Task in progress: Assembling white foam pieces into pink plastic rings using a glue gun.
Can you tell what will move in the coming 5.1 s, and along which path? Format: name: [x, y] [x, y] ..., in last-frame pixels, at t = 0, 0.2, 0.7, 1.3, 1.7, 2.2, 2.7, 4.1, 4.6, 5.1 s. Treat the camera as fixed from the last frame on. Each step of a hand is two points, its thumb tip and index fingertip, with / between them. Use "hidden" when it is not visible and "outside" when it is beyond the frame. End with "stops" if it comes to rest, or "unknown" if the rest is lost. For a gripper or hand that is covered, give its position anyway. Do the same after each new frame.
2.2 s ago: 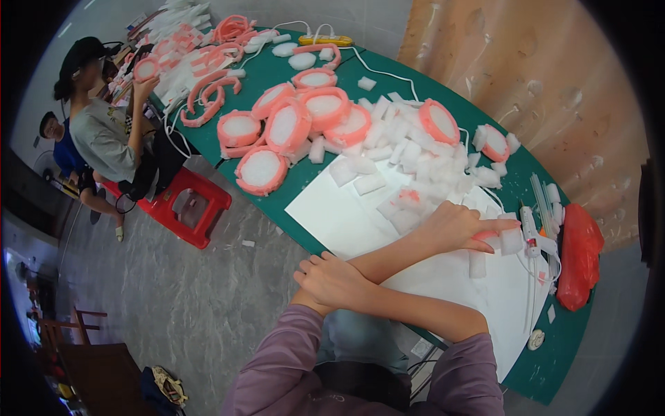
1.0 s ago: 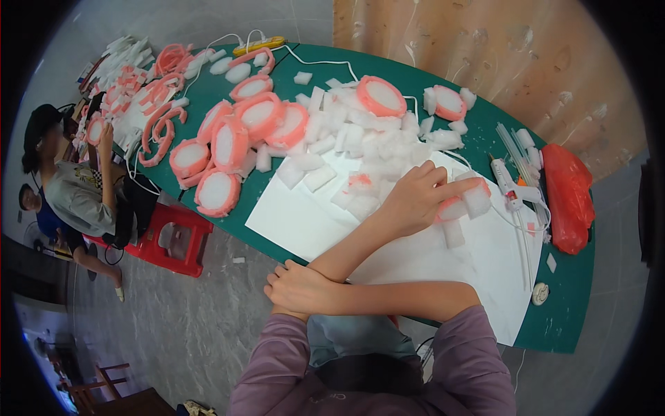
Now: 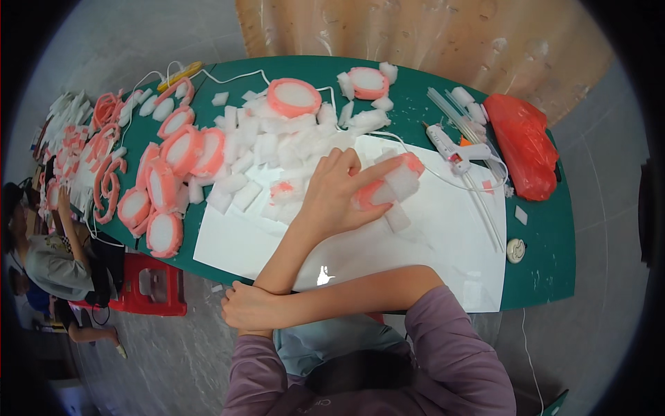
pink ring with white foam blocks attached: [388, 183] [386, 180] [386, 178] [385, 177] [383, 175] [374, 163] [343, 103] [368, 80] stops
left hand: [379, 204]/[394, 163] [377, 203]/[391, 160] [378, 199]/[389, 156] [377, 201]/[388, 156] [373, 197]/[371, 138] [366, 178]/[329, 124] [326, 112]/[296, 83] [271, 85]/[274, 86] [178, 178]/[149, 173] [186, 195]/[163, 178]
right hand: [236, 315]/[238, 309] [235, 315]/[235, 309] [236, 314]/[236, 309] [235, 315]/[236, 310] [233, 315]/[234, 309] [228, 313]/[230, 308] [202, 346]/[199, 337] [235, 328]/[223, 326] [248, 316]/[245, 313] [251, 314]/[248, 312]

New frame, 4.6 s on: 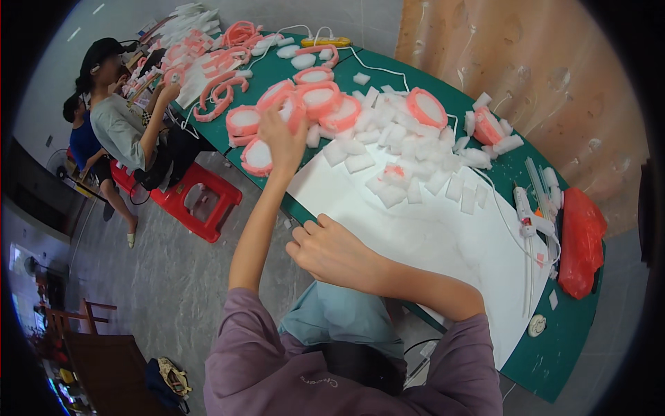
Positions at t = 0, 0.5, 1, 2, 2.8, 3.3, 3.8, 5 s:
pink ring with white foam center: [290, 112] [287, 113] [336, 113] [367, 143] [372, 177] [377, 184] [375, 181] [422, 187]
left hand: [306, 117]/[284, 99] [300, 136]/[288, 112] [334, 153]/[343, 128] [364, 184]/[374, 158] [365, 212]/[370, 188] [369, 213]/[377, 193] [368, 209]/[375, 189] [376, 203]/[389, 186]
right hand: [310, 256]/[309, 251] [317, 254]/[316, 250] [390, 158]/[381, 138] [398, 177]/[402, 167] [508, 121]/[503, 138] [610, 172]/[608, 167] unknown

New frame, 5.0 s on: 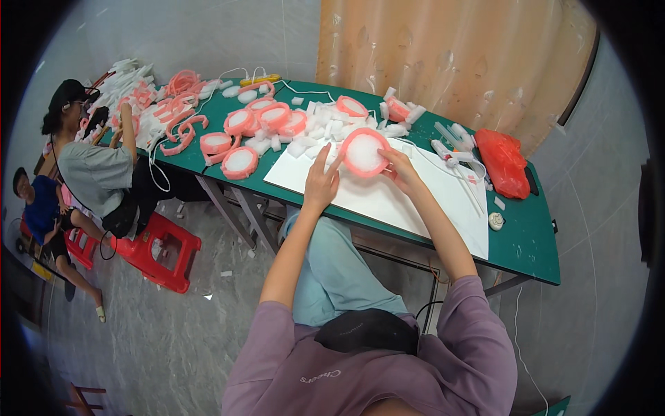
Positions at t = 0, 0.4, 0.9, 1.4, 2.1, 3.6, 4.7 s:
pink ring with white foam center: [365, 152] [402, 176] [425, 197] [429, 200] [434, 204] [417, 174] [393, 148]
left hand: [336, 174]/[344, 154] [339, 173]/[337, 151] [349, 174]/[347, 157] [352, 167]/[350, 157] [370, 210]/[370, 198] [404, 175]/[394, 154] [382, 138]/[384, 135]
right hand: [380, 149]/[375, 148] [417, 166]/[410, 162] [439, 191]/[431, 183] [396, 173]/[388, 169] [445, 197]/[434, 195] [424, 190]/[422, 182] [465, 173]/[460, 156]

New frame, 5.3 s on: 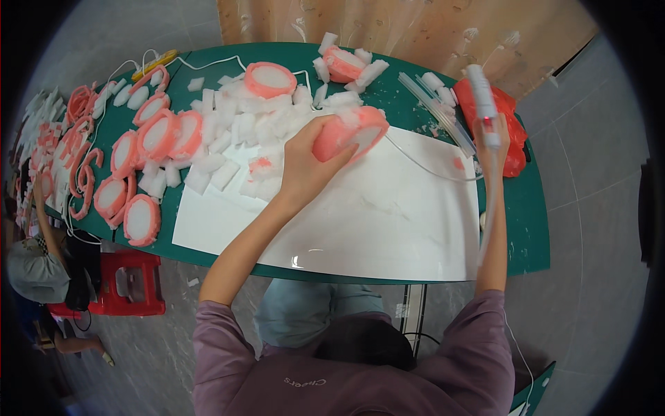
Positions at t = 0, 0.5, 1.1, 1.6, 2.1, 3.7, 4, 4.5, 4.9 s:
pink ring with white foam center: [351, 135] [349, 141] [353, 149] [352, 145] [324, 116] [374, 125] [373, 144] [361, 139] [362, 149]
white hot glue gun: [483, 104] [430, 177] [419, 181] [427, 182] [418, 135] hidden hidden hidden [417, 126]
white foam block: hidden hidden hidden hidden hidden [224, 61] [420, 44] [420, 114] [426, 140]
left hand: [350, 147]/[338, 120] [340, 163]/[340, 134] [346, 168]/[346, 142] [354, 162]/[348, 136] [324, 130]/[303, 108] [381, 146]/[371, 121] [379, 156]/[383, 137] [352, 150]/[355, 124] [340, 166]/[355, 141]
right hand: [472, 125]/[479, 113] [425, 176]/[426, 167] [416, 181]/[421, 175] [435, 177]/[436, 175] [449, 155]/[441, 128] [249, 67]/[225, 62] [442, 55]/[436, 25] [420, 132]/[431, 119] [417, 158]/[431, 133]

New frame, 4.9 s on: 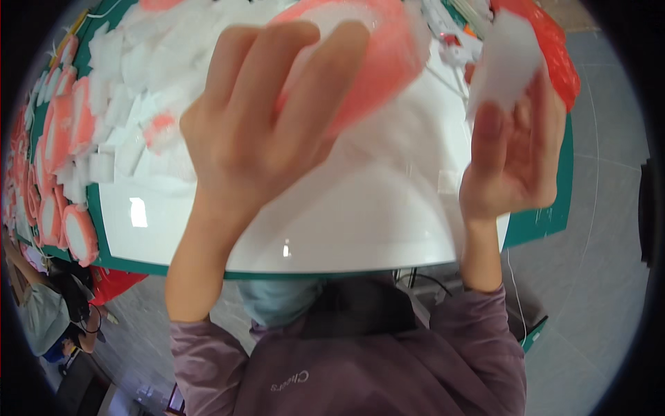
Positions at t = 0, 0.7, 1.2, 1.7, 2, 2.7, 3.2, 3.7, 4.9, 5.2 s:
pink ring with white foam center: [348, 57] [312, 40] [317, 49] [332, 38] [386, 80] [366, 84] [385, 87] [375, 124] [374, 96] [359, 83]
white foam block: [505, 62] [422, 33] [418, 34] [428, 40] [394, 115] [387, 143] [383, 158] hidden [363, 143] [359, 151]
left hand: [305, 92]/[331, 42] [287, 78]/[334, 25] [288, 74]/[327, 31] [281, 59]/outside [354, 99]/[414, 43] [433, 120]/[439, 124] [408, 109]/[418, 107] [424, 190]/[449, 197] [360, 125]/[329, 97] [347, 114]/[327, 80]
right hand: [474, 91]/[514, 52] [407, 78]/[434, 30] [399, 80]/[415, 35] [410, 88]/[431, 26] [388, 133]/[385, 91] [546, 156]/[551, 119] [453, 116]/[421, 62] [403, 121]/[366, 93] [357, 156]/[386, 165] [438, 108]/[443, 102]

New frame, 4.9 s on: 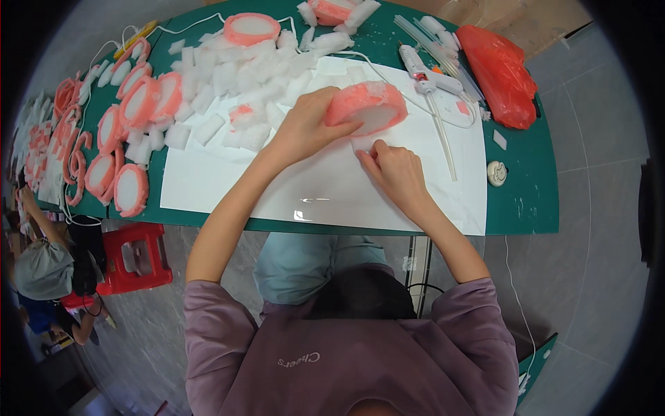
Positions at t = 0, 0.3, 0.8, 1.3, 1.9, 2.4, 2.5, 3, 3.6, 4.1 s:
white hot glue gun: [417, 68] [417, 68] [417, 68] [417, 68] [423, 62] [443, 138] [437, 137] [438, 144] [439, 151] [467, 112]
right hand: [360, 155]/[380, 164] [400, 110]/[403, 108] [395, 120]/[384, 88] [416, 115]/[413, 78] [451, 87]/[445, 65] [452, 161]/[454, 135] [447, 162]/[448, 137] [447, 166]/[453, 142] [447, 171]/[462, 153] [480, 135]/[477, 110]

